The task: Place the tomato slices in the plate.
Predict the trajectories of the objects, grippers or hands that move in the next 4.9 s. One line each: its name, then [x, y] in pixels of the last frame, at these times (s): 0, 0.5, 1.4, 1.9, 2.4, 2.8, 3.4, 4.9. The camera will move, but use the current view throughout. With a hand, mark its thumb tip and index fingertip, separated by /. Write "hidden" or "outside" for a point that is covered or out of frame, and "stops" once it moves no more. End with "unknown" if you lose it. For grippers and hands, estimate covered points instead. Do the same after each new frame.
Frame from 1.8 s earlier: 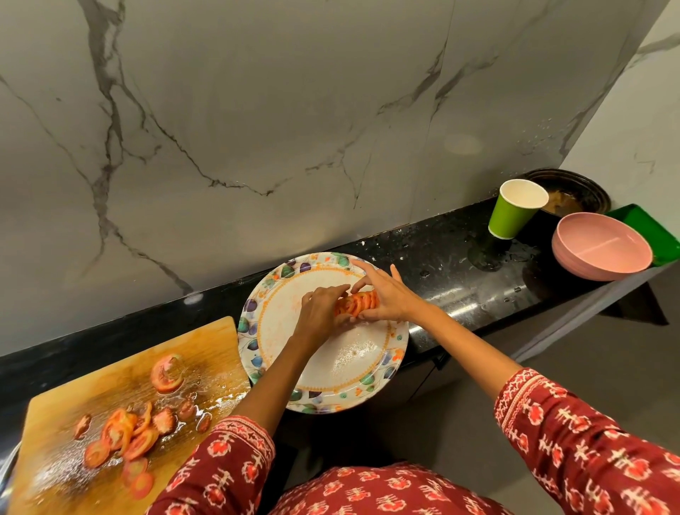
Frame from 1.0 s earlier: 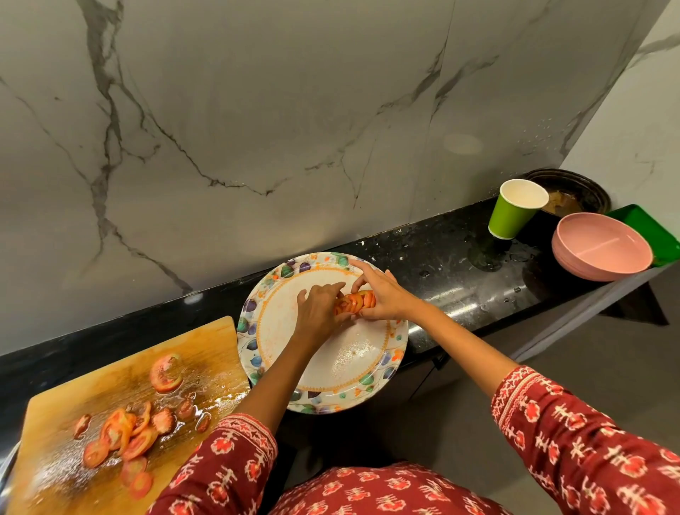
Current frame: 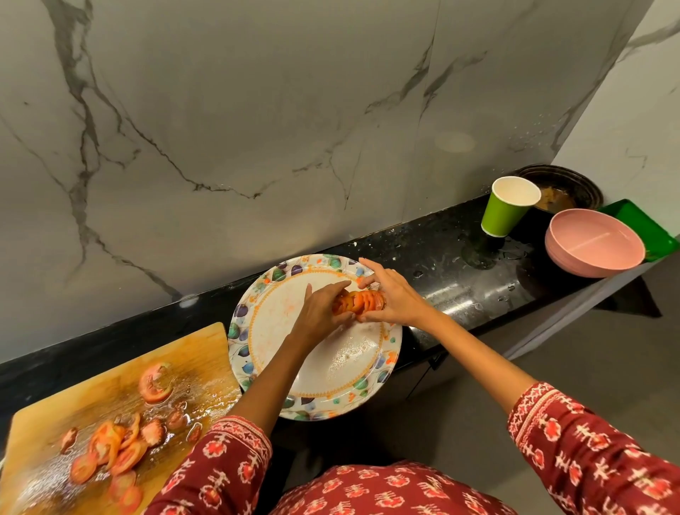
row of overlapping tomato slices: [359, 302] [360, 302] [369, 303] [372, 303] [373, 301] [372, 301] [368, 302] [349, 306]
left hand: [356, 312]/[349, 280] [357, 312]/[350, 280] [373, 317]/[361, 277] [376, 312]/[366, 276] [377, 310]/[373, 283] [379, 315]/[371, 279] [378, 315]/[361, 272] [337, 323]/[318, 283]
right hand: [358, 318]/[359, 260] [360, 316]/[355, 263] [373, 319]/[370, 264] [376, 320]/[372, 264] [382, 315]/[376, 260] [386, 313]/[376, 258] [380, 306]/[376, 253] [381, 316]/[371, 261]

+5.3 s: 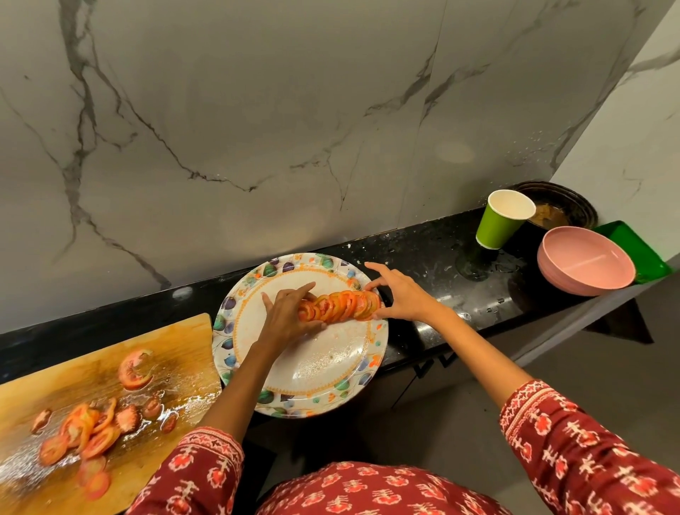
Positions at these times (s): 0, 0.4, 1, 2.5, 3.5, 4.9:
row of overlapping tomato slices: [340, 307] [333, 308] [308, 315] [316, 310] [316, 311] [321, 308]
left hand: [326, 319]/[313, 281] [310, 325]/[288, 283] [286, 336]/[277, 300] [312, 327]/[304, 295] [314, 334]/[301, 297] [313, 329]/[303, 291]
right hand: [370, 317]/[365, 264] [358, 289]/[357, 256] [308, 332]/[294, 281] [314, 322]/[307, 265] [308, 328]/[304, 268] [319, 323]/[322, 261]

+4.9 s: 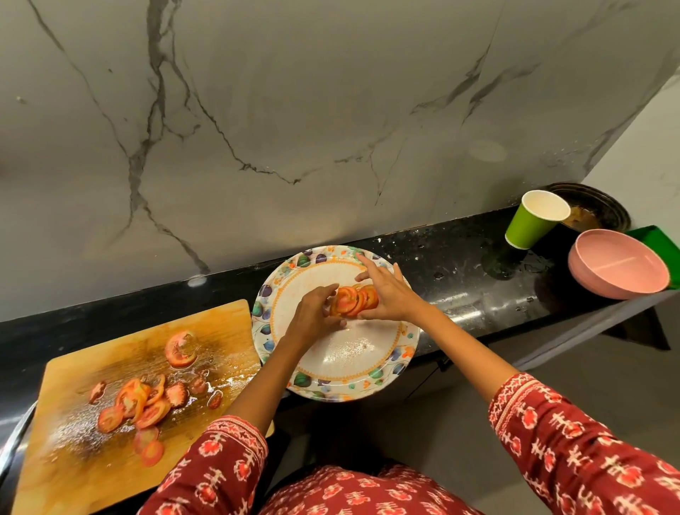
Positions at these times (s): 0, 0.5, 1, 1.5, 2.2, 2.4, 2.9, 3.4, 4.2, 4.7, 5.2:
C-shaped tomato slice: [180, 348] [180, 348] [180, 348] [180, 348] [180, 348] [180, 348] [180, 348] [177, 351] [175, 349] [317, 297] [338, 302]
left hand: [347, 319]/[337, 282] [357, 314]/[342, 278] [357, 313]/[341, 278] [354, 320]/[336, 279] [225, 354]/[215, 327] [144, 389]/[131, 362] [106, 428]/[92, 400] [109, 414]/[100, 388] [156, 362]/[159, 345] [255, 330]/[256, 312] [334, 315]/[324, 290]
right hand: [354, 314]/[358, 254] [360, 314]/[355, 258] [366, 311]/[362, 255] [379, 314]/[380, 252] [284, 318]/[281, 291] [227, 350]/[221, 323] [171, 388]/[167, 368] [178, 355]/[163, 340] [173, 348]/[170, 342] [326, 290]/[320, 286] [341, 286]/[339, 285]

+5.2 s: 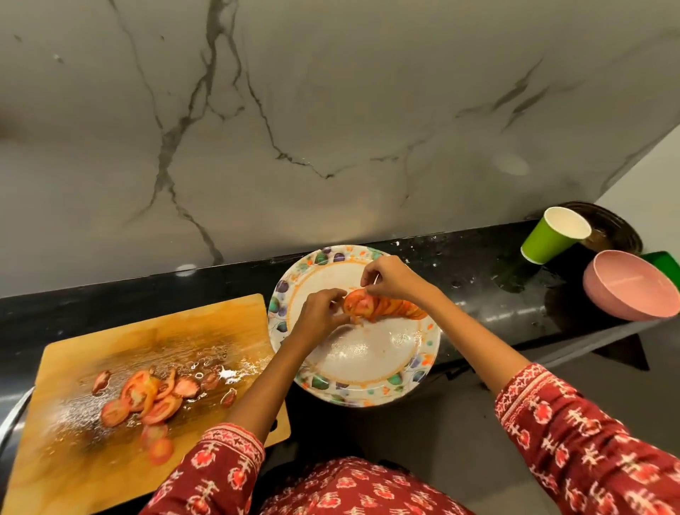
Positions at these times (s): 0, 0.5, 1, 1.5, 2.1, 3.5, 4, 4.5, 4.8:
row of overlapping tomato slices: [391, 307] [389, 300] [376, 300] [373, 302] [380, 300] [400, 299] [408, 300] [411, 296] [412, 295]
left hand: [356, 316]/[346, 290] [381, 309]/[364, 274] [376, 311]/[364, 279] [369, 321]/[360, 284] [374, 313]/[361, 284] [399, 315]/[385, 272] [404, 311]/[397, 273] [413, 304]/[406, 272] [414, 306]/[406, 271]
right hand: [365, 287]/[362, 285] [380, 307]/[368, 268] [368, 317]/[365, 268] [374, 318]/[368, 268] [387, 313]/[385, 264] [407, 310]/[414, 251] [421, 319]/[421, 262] [421, 309]/[418, 257] [421, 306]/[417, 255]

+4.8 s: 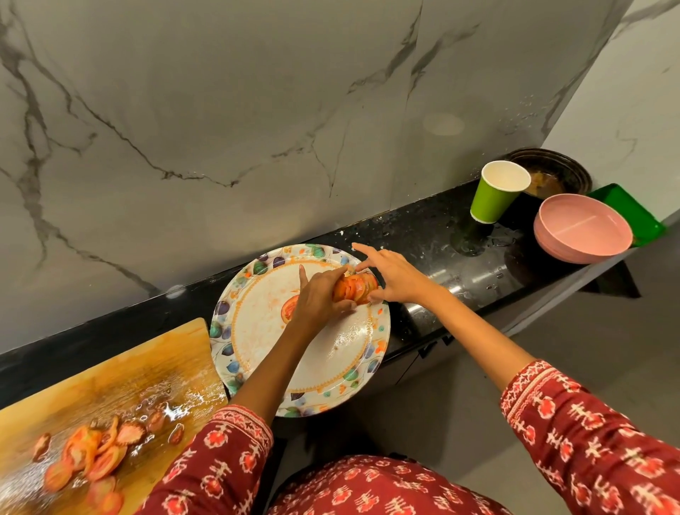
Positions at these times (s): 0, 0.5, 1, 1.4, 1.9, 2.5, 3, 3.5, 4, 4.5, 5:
row of overlapping tomato slices: [356, 287] [357, 287] [355, 286] [338, 292] [333, 292] [320, 298] [318, 300] [311, 304] stops
left hand: [359, 298]/[347, 263] [361, 292]/[350, 261] [359, 296]/[348, 263] [333, 308]/[316, 270] [326, 308]/[312, 278] [316, 316]/[294, 279] [309, 325]/[285, 283] [301, 331]/[282, 290] [298, 327]/[282, 294] [297, 322]/[286, 300] [298, 323]/[282, 301]
right hand: [366, 296]/[353, 244] [359, 300]/[350, 248] [357, 298]/[350, 248] [350, 299]/[343, 249] [344, 302]/[332, 251] [329, 309]/[313, 254] [327, 311]/[309, 263] [319, 317]/[304, 263] [306, 320]/[290, 271] [305, 317]/[295, 264] [304, 319]/[292, 262]

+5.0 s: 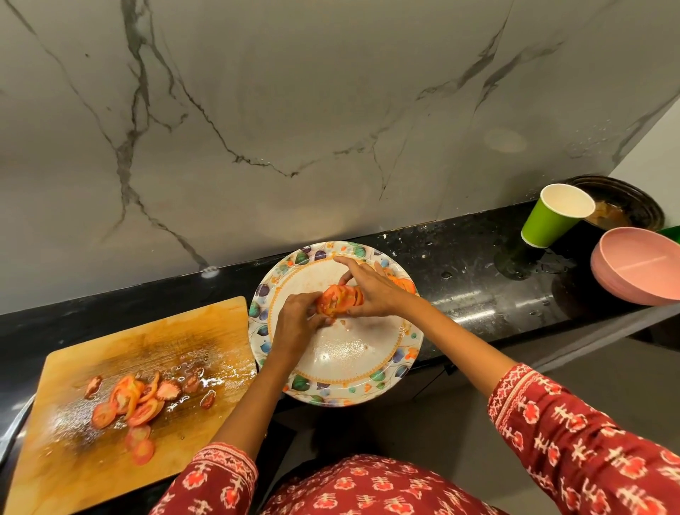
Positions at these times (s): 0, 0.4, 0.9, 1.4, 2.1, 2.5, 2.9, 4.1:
row of overlapping tomato slices: [341, 299] [345, 299] [363, 301] stops
round tomato slice: hidden hidden hidden [114, 402] [118, 397] [108, 397] [101, 399] [318, 303]
left hand: [331, 317]/[319, 293] [334, 321]/[319, 290] [263, 337]/[256, 315] [103, 413]/[95, 395] [83, 422]/[75, 394] [108, 400]/[103, 387] [96, 392]/[100, 382] [245, 326]/[250, 318]
right hand: [339, 313]/[335, 257] [344, 310]/[344, 251] [321, 306]/[314, 277] [199, 380]/[193, 353] [122, 397]/[126, 370] [120, 393]/[121, 385] [101, 392]/[102, 387] [326, 294]/[325, 288]

